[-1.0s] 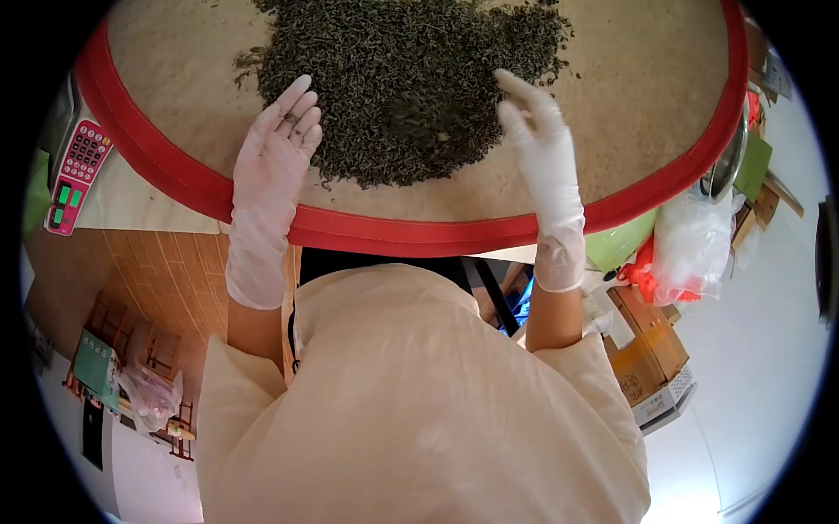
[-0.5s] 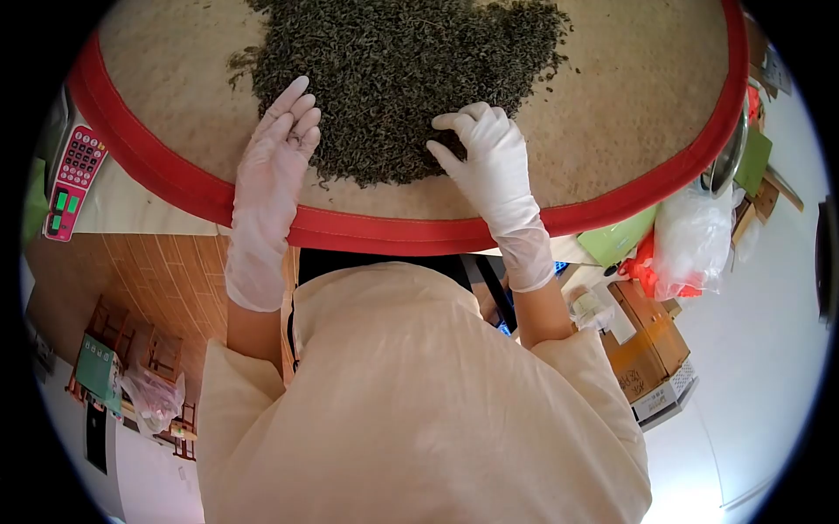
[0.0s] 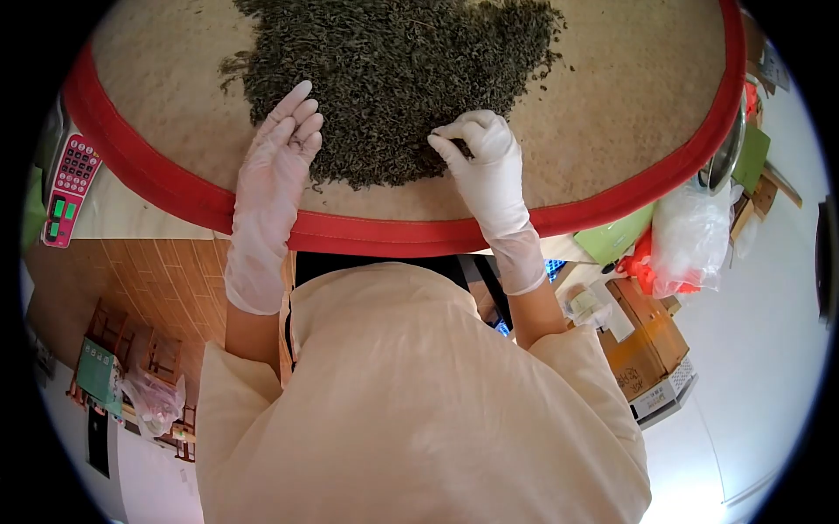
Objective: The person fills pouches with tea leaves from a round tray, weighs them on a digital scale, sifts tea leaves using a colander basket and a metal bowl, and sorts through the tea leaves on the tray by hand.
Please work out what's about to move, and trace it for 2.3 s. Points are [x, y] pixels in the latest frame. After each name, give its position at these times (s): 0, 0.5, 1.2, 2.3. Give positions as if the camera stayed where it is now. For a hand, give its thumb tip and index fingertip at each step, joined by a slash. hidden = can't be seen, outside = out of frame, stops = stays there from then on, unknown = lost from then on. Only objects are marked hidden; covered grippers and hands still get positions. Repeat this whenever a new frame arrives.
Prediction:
small bunch of tea stems: [294, 134] [397, 129] [361, 127] hidden
left hand: [285, 121]/[301, 91] [380, 101]/[426, 99] [352, 102]/[388, 83] [242, 84]/[245, 55]
right hand: [433, 142]/[443, 138] [447, 151]/[433, 140] [561, 46]/[570, 30] [556, 52]/[532, 30]

